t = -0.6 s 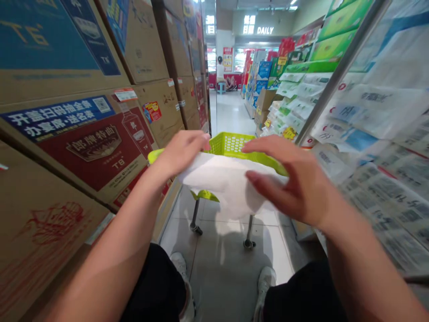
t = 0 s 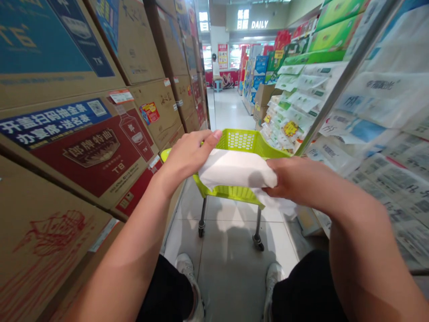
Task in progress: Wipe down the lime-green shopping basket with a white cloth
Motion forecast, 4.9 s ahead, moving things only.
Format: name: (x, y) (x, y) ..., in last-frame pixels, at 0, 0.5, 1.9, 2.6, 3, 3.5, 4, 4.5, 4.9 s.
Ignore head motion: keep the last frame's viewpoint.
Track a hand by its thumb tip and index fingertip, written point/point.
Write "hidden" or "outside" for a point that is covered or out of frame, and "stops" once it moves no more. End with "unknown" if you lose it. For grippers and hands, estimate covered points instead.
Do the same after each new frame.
white cloth: (240, 173) (246, 178) (328, 147) (302, 164) (266, 143) (268, 154) (264, 197) (284, 192) (285, 186)
lime-green wheeled shopping basket cart: (233, 165) (230, 169) (248, 166) (240, 160) (243, 158) (239, 163) (242, 171) (245, 172) (243, 167)
left hand: (221, 130)/(217, 150) (212, 130)/(211, 148) (203, 147)/(215, 142) (184, 134)/(191, 132) (258, 155)/(247, 160) (226, 157)/(216, 170) (189, 160)/(185, 180) (192, 158)/(184, 171) (242, 180)/(238, 178)
right hand: (268, 187)/(259, 178) (275, 190)/(268, 181) (343, 133)/(334, 138) (323, 149)/(308, 150) (260, 164)/(248, 158) (266, 158)/(263, 165) (232, 178)/(238, 173) (265, 165)/(271, 176) (250, 173)/(256, 178)

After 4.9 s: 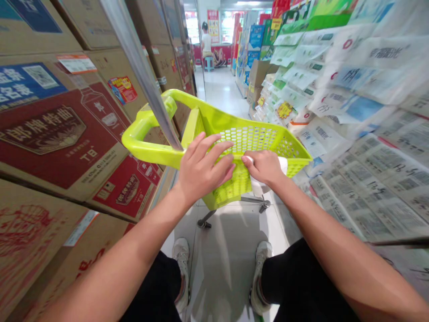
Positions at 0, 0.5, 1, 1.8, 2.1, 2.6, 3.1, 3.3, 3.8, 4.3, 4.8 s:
white cloth: (276, 170) (276, 180) (240, 166) (245, 180) (226, 183) (249, 179) (235, 181) (223, 182) (248, 184) (267, 184) (276, 205)
lime-green wheeled shopping basket cart: (231, 150) (229, 153) (220, 153) (218, 153) (218, 154) (220, 152) (220, 152) (219, 153) (215, 153) (223, 151) (236, 151)
left hand: (230, 164)/(226, 163) (216, 167)/(200, 162) (211, 167)/(195, 162) (212, 172)/(206, 153) (209, 168)/(208, 149) (211, 169)/(201, 155) (210, 168)/(207, 148) (208, 168)/(209, 148) (196, 166)/(182, 162) (197, 157)/(188, 154) (206, 153)/(216, 145)
right hand: (240, 157)/(246, 163) (265, 170)/(263, 168) (219, 165)/(223, 164) (234, 166)/(229, 166) (212, 166)/(215, 170) (242, 165)/(238, 166) (224, 165)/(229, 166) (211, 164)/(216, 165) (241, 169)/(246, 171) (264, 176)/(269, 172) (259, 180)/(253, 160)

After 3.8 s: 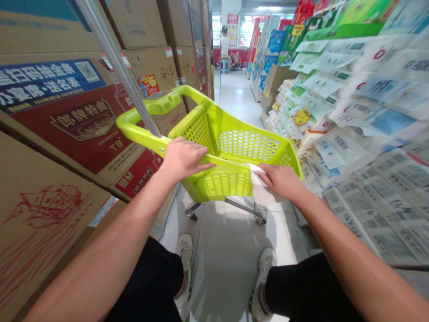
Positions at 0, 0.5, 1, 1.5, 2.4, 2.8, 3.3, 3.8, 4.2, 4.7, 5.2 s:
white cloth: (263, 188) (281, 189) (291, 211) (254, 211) (225, 179) (247, 174) (293, 133) (259, 210) (252, 207) (248, 205) (252, 209)
lime-green wheeled shopping basket cart: (231, 154) (239, 153) (253, 153) (258, 152) (264, 162) (271, 158) (271, 158) (271, 158) (270, 156) (260, 156) (266, 159)
left hand: (213, 165)/(200, 160) (215, 156)/(206, 152) (223, 153)/(234, 146) (237, 176)/(244, 153) (228, 190)/(226, 194) (233, 172)/(236, 170) (257, 126)/(265, 117) (236, 164)/(236, 152) (233, 172)/(237, 155) (215, 167)/(226, 150) (232, 172)/(237, 153)
right hand: (257, 172)/(260, 174) (279, 181)/(283, 177) (275, 185)/(270, 164) (250, 189)/(245, 165) (228, 195)/(230, 198) (254, 159)/(254, 166) (347, 96)/(332, 113) (247, 208)/(252, 203) (221, 194)/(229, 192) (227, 201)/(234, 200) (218, 195)/(225, 196)

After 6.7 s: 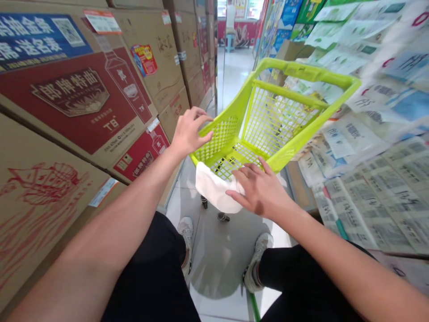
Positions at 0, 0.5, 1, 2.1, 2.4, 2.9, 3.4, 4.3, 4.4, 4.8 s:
white cloth: (223, 191) (220, 179) (262, 163) (287, 142) (260, 158) (284, 143) (276, 151) (261, 157) (262, 157) (312, 136)
lime-green wheeled shopping basket cart: (255, 134) (253, 130) (249, 131) (246, 131) (250, 125) (250, 125) (250, 127) (251, 126) (254, 125) (259, 131)
left hand: (212, 134)/(215, 123) (205, 185)/(207, 181) (237, 184)/(230, 166) (225, 187)/(214, 185) (225, 183)/(218, 183) (228, 185)/(218, 183) (227, 188)/(215, 187) (232, 189)/(215, 181) (231, 185)/(211, 180) (219, 167)/(203, 171)
right hand: (227, 192)/(233, 176) (227, 165)/(226, 173) (293, 124)/(294, 118) (257, 149)/(263, 155) (229, 170)/(229, 173) (252, 155)/(254, 156) (250, 157)/(257, 157) (240, 168)/(246, 162) (239, 168)/(243, 163) (290, 136)/(290, 134)

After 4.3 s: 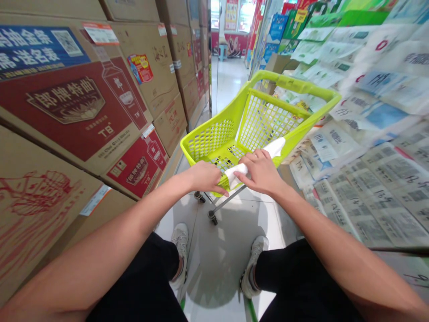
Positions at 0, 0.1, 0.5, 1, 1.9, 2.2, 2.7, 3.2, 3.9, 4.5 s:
white cloth: (255, 162) (255, 161) (300, 142) (275, 151) (294, 145) (257, 157) (297, 143) (274, 152) (268, 156) (290, 148)
lime-green wheeled shopping basket cart: (245, 132) (247, 132) (252, 137) (255, 141) (252, 137) (253, 136) (252, 136) (256, 137) (259, 138) (255, 138)
left hand: (227, 193)/(211, 186) (227, 189)/(207, 185) (215, 171)/(200, 176) (214, 162)/(209, 160) (212, 160)/(209, 156) (215, 165)/(212, 160) (212, 159)/(209, 156) (217, 162)/(215, 159) (217, 163)/(214, 159) (204, 158)/(205, 154)
right hand: (235, 172)/(241, 167) (234, 172)/(238, 167) (280, 142)/(280, 140) (260, 155)/(259, 143) (263, 148)/(272, 140) (231, 159)/(238, 151) (272, 144)/(278, 141) (251, 152)/(258, 150) (241, 154)/(251, 154) (266, 146)/(266, 145)

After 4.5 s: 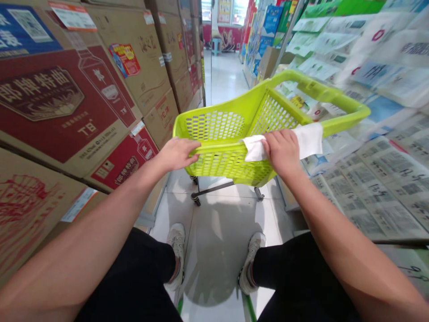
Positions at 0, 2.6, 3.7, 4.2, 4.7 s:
white cloth: (285, 143) (297, 114) (300, 106) (358, 99) (314, 151)
lime-green wheeled shopping basket cart: (249, 134) (268, 140) (281, 131) (288, 129) (288, 129)
left hand: (196, 156)/(197, 151) (250, 85)/(248, 99) (317, 73)/(280, 119) (340, 119)/(305, 141) (267, 91)/(266, 109)
right hand: (261, 141)/(261, 140) (354, 9)/(310, 33) (304, 105)/(314, 65) (408, 59)/(382, 44) (346, 76)/(306, 88)

